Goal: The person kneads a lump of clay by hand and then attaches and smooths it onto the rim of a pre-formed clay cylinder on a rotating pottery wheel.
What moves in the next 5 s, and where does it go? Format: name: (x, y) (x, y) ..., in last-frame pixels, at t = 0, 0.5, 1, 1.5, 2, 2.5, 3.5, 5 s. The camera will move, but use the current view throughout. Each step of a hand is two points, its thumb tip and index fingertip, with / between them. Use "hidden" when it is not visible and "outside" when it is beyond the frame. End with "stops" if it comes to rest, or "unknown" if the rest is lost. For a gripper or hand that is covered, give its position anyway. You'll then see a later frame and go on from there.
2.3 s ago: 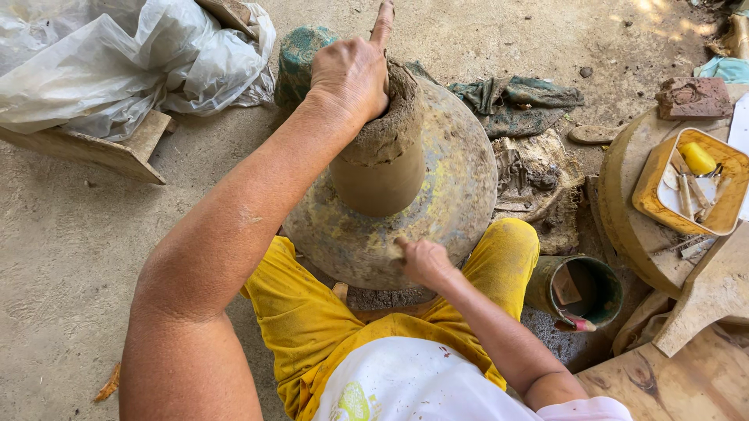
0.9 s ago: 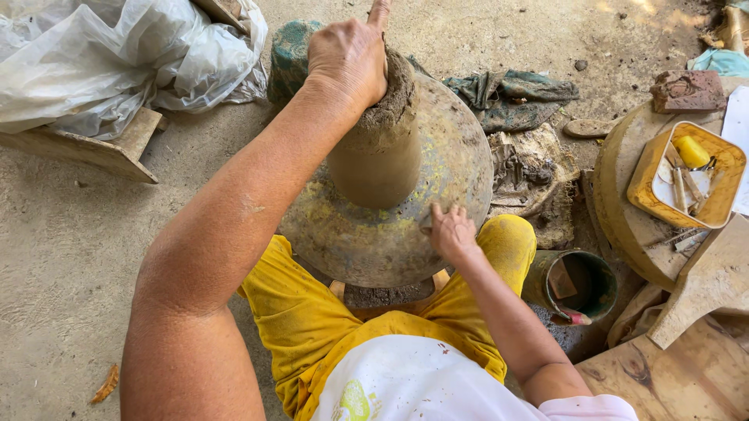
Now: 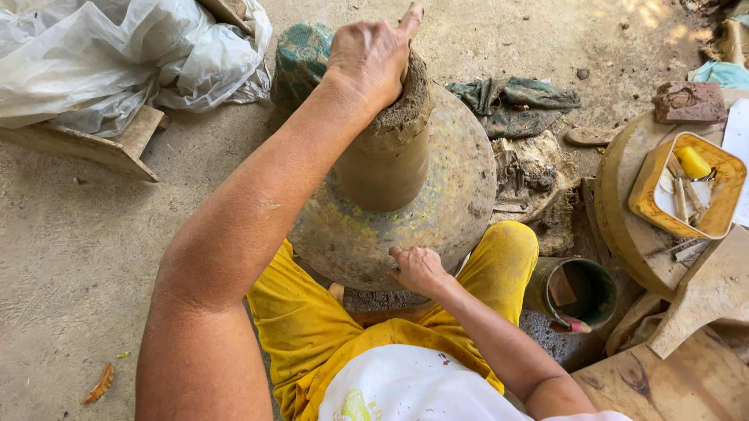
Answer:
left hand: (380, 62)/outside (365, 66)/outside (373, 51)/outside (385, 55)/(374, 31) (379, 63)/outside (385, 59)/(392, 3) (388, 75)/(431, 10) (387, 70)/(377, 56)
right hand: (388, 268)/(396, 248) (431, 232)/(443, 219) (404, 251)/(415, 232) (396, 258)/(402, 239) (435, 223)/(438, 222) (405, 258)/(411, 241) (434, 230)/(446, 217) (415, 253)/(423, 236)

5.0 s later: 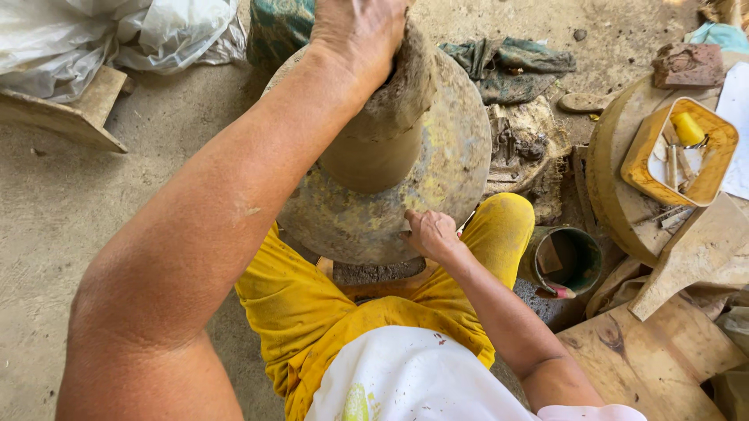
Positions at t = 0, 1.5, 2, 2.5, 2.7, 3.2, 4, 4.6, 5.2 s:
tall hollow clay cylinder: (378, 113) hidden (375, 116) (372, 113) (371, 104) (367, 108) (369, 96) (371, 98) (379, 104)
right hand: (404, 232)/(412, 214) (422, 201)/(436, 180) (413, 214)/(427, 199) (394, 237)/(410, 222) (392, 241)/(402, 221) (423, 221)/(433, 190) (463, 72)/(459, 60) (444, 64)/(445, 55) (455, 70)/(456, 62)

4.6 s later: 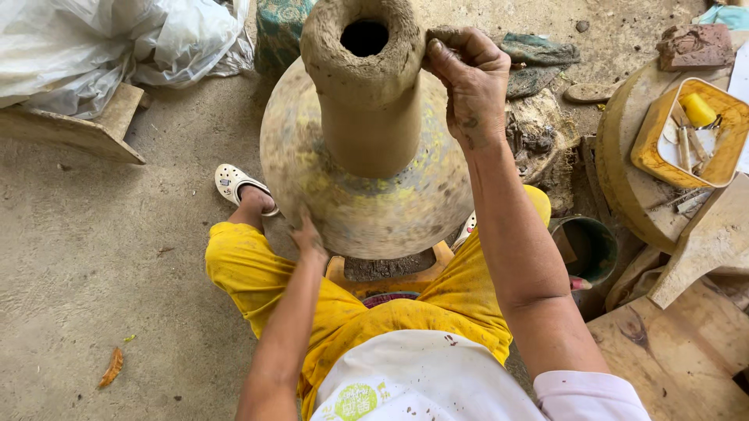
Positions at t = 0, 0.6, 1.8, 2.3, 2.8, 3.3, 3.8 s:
tall hollow clay cylinder: (366, 84) (374, 89) (386, 76) (371, 73) (364, 80) (359, 86) (358, 85)
left hand: (310, 203)/(306, 209) (399, 272)/(399, 269) (421, 144)/(338, 115) (428, 165)/(353, 134) (426, 201)/(391, 159) (355, 179)/(340, 156) (340, 164)/(312, 142)
right hand: (434, 46)/(435, 37) (445, 50)/(446, 43) outside (445, 44)/(444, 37) (426, 109)/(433, 106) (447, 8)/(444, 5) (419, 51)/(418, 51)

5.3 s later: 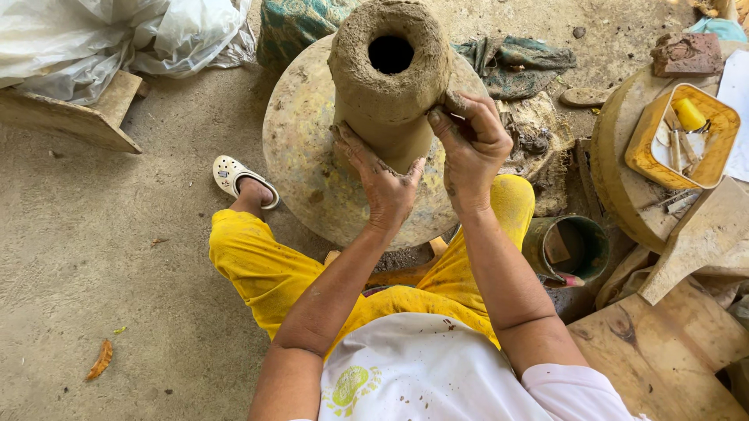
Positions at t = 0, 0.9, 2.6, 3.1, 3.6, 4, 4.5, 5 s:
tall hollow clay cylinder: (387, 89) (395, 81) (398, 72) (395, 73) (391, 76) (386, 74) (388, 74) (391, 63)
left hand: (425, 159)/(345, 128) (408, 175)/(333, 140) (421, 138)/(343, 98) stops
right hand: (433, 117)/(444, 99) (482, 83)/(494, 92) (439, 17)/outside (414, 36)/(410, 19) outside (384, 70)/(377, 69) (371, 32)/(363, 7) (378, 79)/(359, 49)

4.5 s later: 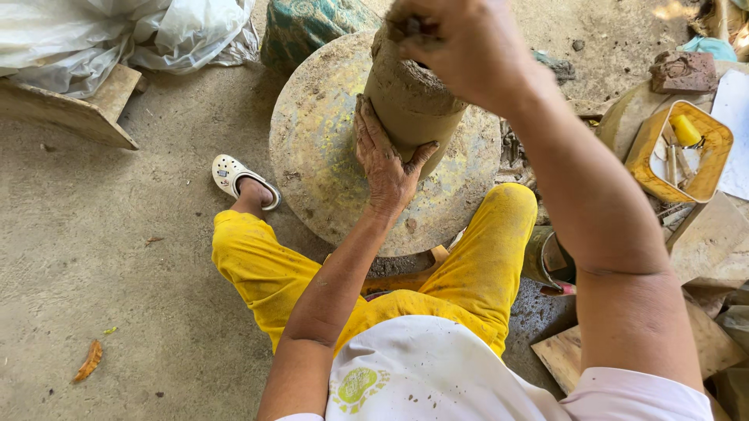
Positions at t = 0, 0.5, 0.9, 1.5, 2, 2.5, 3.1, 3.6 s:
round pottery wheel: (384, 144) (384, 144) (384, 144) (384, 144) (384, 144) (384, 144) (374, 113) (373, 141)
tall hollow clay cylinder: (412, 89) (416, 79) (421, 90) (425, 91) (423, 91) (424, 94) (312, 69) (288, 115)
left hand: (437, 148)/(364, 105) (436, 148)/(366, 106) (410, 142)/(349, 95) (426, 58)/outside (429, 131)/(361, 63) (408, 111)/(344, 59) (329, 191)/(287, 164) (348, 254)/(319, 222)
right hand: (402, 48)/(397, 24) (408, 95)/(392, 65) (487, 111)/(456, 106) (462, 129)/(469, 119) (448, 149)/(548, 65) (565, 194)/(587, 171) (639, 176)/(651, 172) (533, 238)/(534, 239)

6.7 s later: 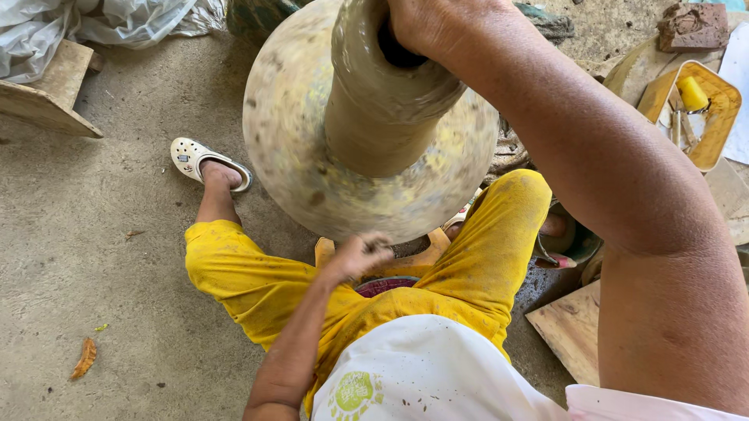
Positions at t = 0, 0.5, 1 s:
left hand: (389, 254)/(388, 240) (248, 133)/(210, 134) (295, 193)/(257, 207)

